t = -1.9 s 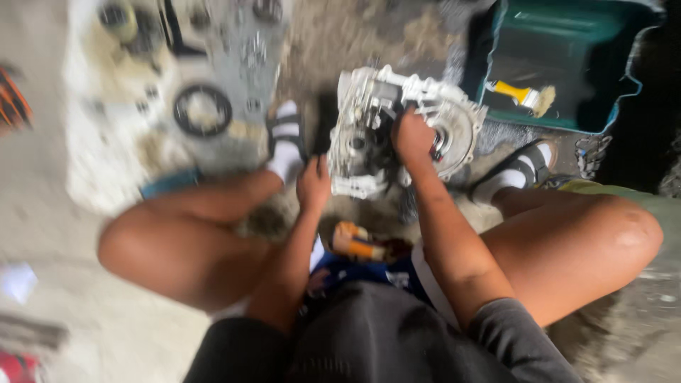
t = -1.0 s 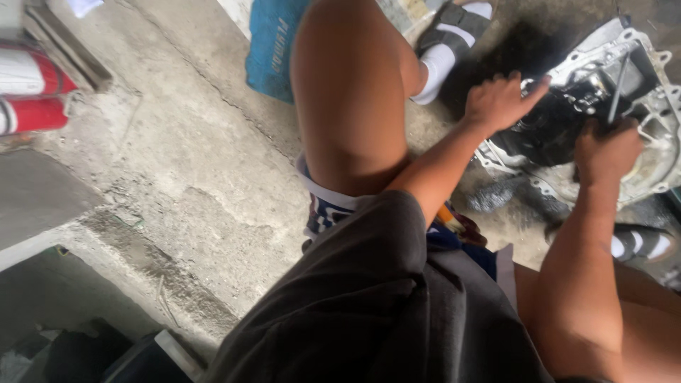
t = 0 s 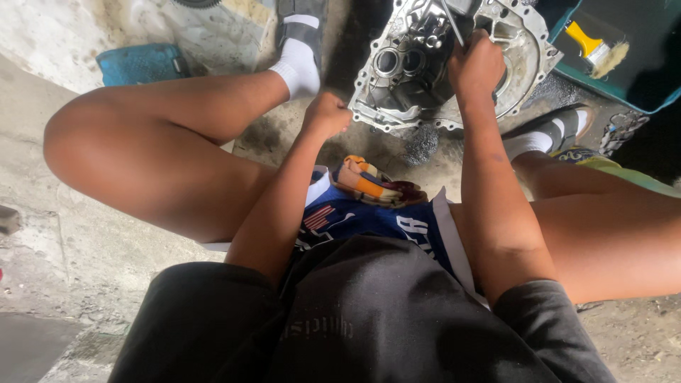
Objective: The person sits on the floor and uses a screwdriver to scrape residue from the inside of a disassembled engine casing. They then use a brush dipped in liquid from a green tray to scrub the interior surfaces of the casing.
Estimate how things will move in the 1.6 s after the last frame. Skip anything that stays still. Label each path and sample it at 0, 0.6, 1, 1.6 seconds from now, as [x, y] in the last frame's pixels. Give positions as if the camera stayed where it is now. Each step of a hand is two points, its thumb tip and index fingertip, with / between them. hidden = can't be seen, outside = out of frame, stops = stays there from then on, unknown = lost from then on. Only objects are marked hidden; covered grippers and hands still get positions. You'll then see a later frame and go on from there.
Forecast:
silver engine casing half: [452, 59] [454, 59] [460, 60] [456, 76]
screwdriver with red and black handle: [458, 34] [457, 31] [449, 33] [372, 139]
left hand: [346, 115]/[344, 121] [371, 58]/[350, 50] outside [399, 1]/[389, 2]
right hand: [459, 38]/[468, 42] [463, 32]/[469, 35] [453, 48]/[469, 49] [378, 160]/[381, 136]

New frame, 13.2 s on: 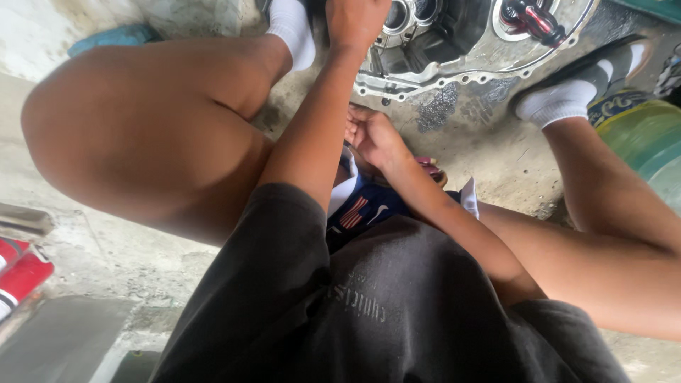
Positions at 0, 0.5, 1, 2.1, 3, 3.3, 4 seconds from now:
screwdriver with red and black handle: [524, 15] [524, 15] [524, 15] [524, 15] [542, 105] [572, 79] [601, 55]
right hand: [351, 107]/[344, 106] [352, 88]/[350, 92] [347, 85]/[348, 89] [386, 99]/[381, 90] [532, 135]/[544, 123] [553, 110]/[575, 83] [579, 93]/[598, 63]

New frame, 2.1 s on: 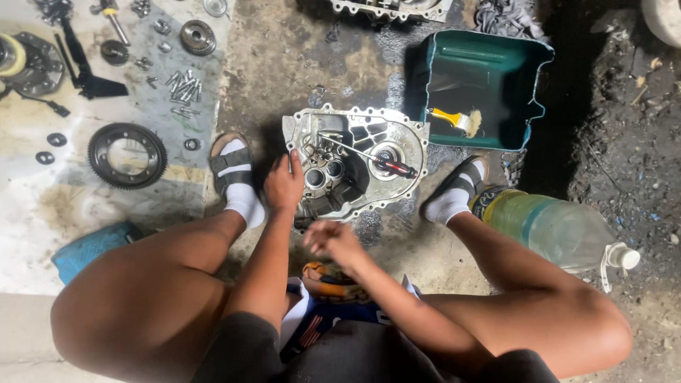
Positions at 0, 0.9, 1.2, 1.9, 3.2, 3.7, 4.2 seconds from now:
screwdriver with red and black handle: [372, 159] [417, 210] [428, 191] [433, 176] [437, 190] [416, 233] [433, 219]
right hand: [315, 231]/[310, 226] [421, 230]/[426, 221] [428, 211]/[432, 193] [435, 198]/[436, 180] [443, 215]/[440, 195] [417, 249]/[418, 229] [427, 233]/[436, 223]

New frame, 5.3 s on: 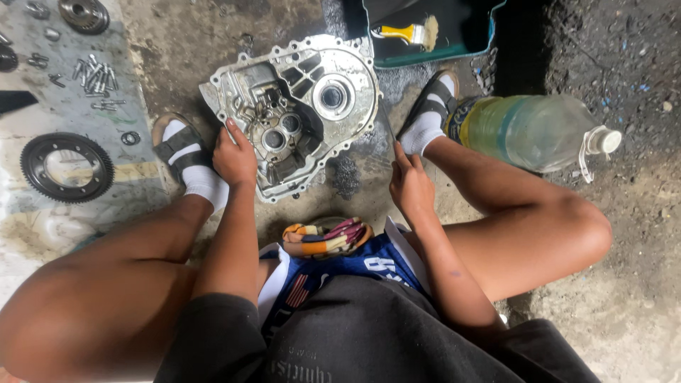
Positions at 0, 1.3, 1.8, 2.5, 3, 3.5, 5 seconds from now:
screwdriver with red and black handle: [394, 138] [411, 126] [395, 144] [406, 129] [397, 138] [398, 133] [388, 123]
right hand: [397, 166]/[397, 143] [423, 142]/[416, 129] [400, 168]/[398, 148] [419, 150]/[427, 142] [403, 157]/[400, 138] [404, 154]/[402, 136] [392, 146]/[393, 126]

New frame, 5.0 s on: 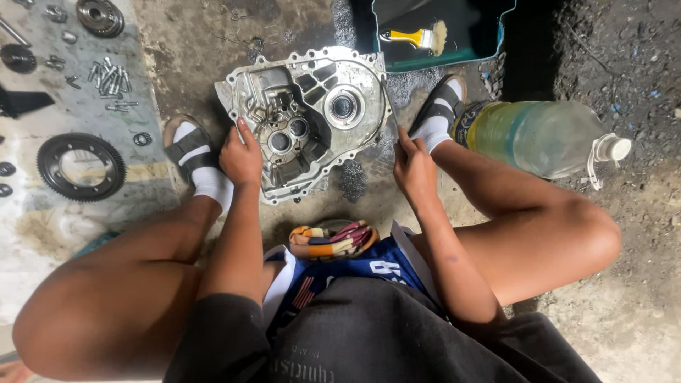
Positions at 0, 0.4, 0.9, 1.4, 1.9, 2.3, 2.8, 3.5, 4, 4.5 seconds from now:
screwdriver with red and black handle: [396, 128] [400, 123] [396, 107] [387, 104] [374, 104] [413, 132] [403, 137] [429, 179] [444, 202] [441, 168]
left hand: [243, 121]/[244, 129] [243, 122]/[243, 129] [242, 121]/[244, 131] [243, 121]/[244, 130] [242, 122]/[245, 131] [242, 121]/[244, 130] [243, 118]/[242, 125] [245, 120]/[245, 127] [242, 119]/[237, 118] [241, 121]/[237, 121]
right hand: [400, 150]/[401, 130] [401, 146]/[403, 126] [400, 129]/[400, 110] [392, 127]/[393, 106] [377, 124]/[380, 103] [402, 126]/[410, 119] [392, 132]/[402, 127] [514, 240]/[524, 235] [427, 209]/[434, 207] [458, 158]/[453, 158]

